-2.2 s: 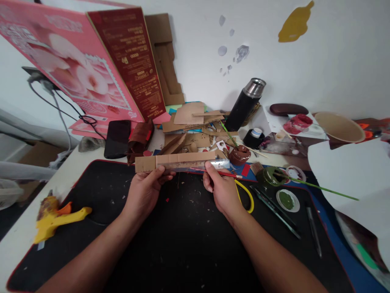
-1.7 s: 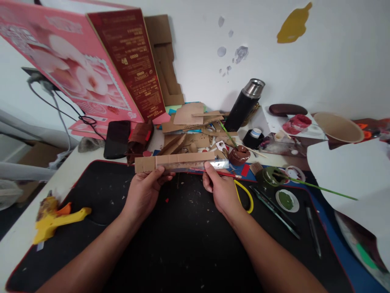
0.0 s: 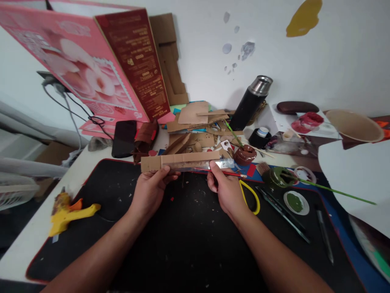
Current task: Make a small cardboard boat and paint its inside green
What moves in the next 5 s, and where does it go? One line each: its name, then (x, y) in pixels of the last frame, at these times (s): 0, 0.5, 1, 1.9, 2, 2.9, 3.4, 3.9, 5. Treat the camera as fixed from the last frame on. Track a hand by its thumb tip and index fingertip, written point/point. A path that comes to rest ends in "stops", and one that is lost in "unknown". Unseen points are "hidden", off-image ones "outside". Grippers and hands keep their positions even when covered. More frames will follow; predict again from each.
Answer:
long cardboard strip: (180, 160) (182, 161) (180, 161) (171, 157) (169, 158) (150, 166) (150, 169) (149, 168) (146, 169)
clear plastic ruler: (198, 165) (197, 166) (197, 166) (198, 167) (197, 168) (198, 168) (201, 168) (209, 167) (207, 168)
left hand: (172, 166)/(169, 167) (171, 166)/(170, 168) (171, 166)/(169, 168) (150, 155)/(152, 156) (151, 155)/(155, 156) (157, 158)/(164, 157) (172, 169)/(167, 154) (161, 161)/(168, 157) (160, 162)/(167, 158)
right hand: (210, 158)/(212, 185) (209, 158)/(211, 186) (208, 159)/(211, 186) (212, 158)/(213, 186) (212, 158)/(213, 187) (211, 159)/(213, 185) (207, 164)/(207, 187) (204, 163)/(208, 187) (203, 164)/(208, 188)

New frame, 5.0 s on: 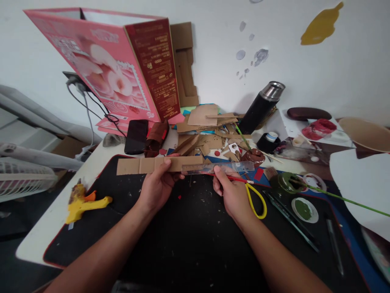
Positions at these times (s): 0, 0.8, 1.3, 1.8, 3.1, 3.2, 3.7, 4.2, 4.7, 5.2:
long cardboard strip: (160, 165) (160, 165) (160, 165) (160, 165) (160, 165) (162, 165) (160, 165) (162, 165) (161, 165) (133, 160)
left hand: (173, 159)/(178, 156) (172, 159)/(175, 156) (172, 159)/(175, 156) (172, 159)/(176, 157) (172, 159)/(177, 156) (174, 160)/(178, 157) (173, 159)/(179, 157) (173, 159)/(178, 156) (173, 159)/(178, 157) (148, 150)/(152, 147)

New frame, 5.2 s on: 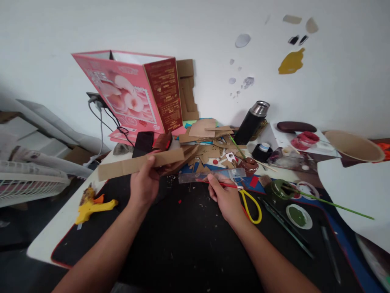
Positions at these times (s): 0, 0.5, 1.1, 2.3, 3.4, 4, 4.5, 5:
long cardboard strip: (141, 164) (127, 194) (149, 211) (107, 189) (159, 187) (165, 213) (187, 234) (203, 228)
clear plastic ruler: (212, 175) (182, 216) (206, 201) (164, 201) stops
red pencil: (227, 185) (196, 213) (205, 206) (220, 189) (224, 190) (225, 189) (222, 184) (221, 187)
left hand: (155, 156)/(157, 154) (145, 184)/(151, 179) (163, 198)/(165, 192) (135, 188)/(129, 182) (177, 185)/(179, 192) (149, 180)/(154, 175) (191, 238)/(178, 246) (201, 228)/(186, 241)
right hand: (207, 172)/(209, 189) (176, 214)/(183, 226) (182, 204)/(179, 212) (203, 181)/(201, 191) (207, 178)/(204, 186) (203, 183)/(205, 190) (207, 177)/(208, 186) (206, 178)/(205, 185)

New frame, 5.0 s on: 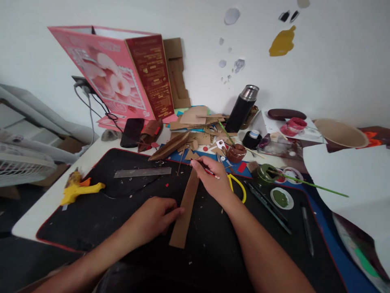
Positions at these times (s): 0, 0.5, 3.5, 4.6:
clear plastic ruler: (143, 173) (143, 173) (143, 173) (207, 222)
red pencil: (207, 169) (208, 169) (197, 181) (215, 165)
left hand: (185, 208)/(171, 220) (186, 164)/(176, 167) unknown
right hand: (192, 160)/(191, 169) (193, 159)/(191, 166) (181, 172)/(182, 179) (200, 152)/(198, 161)

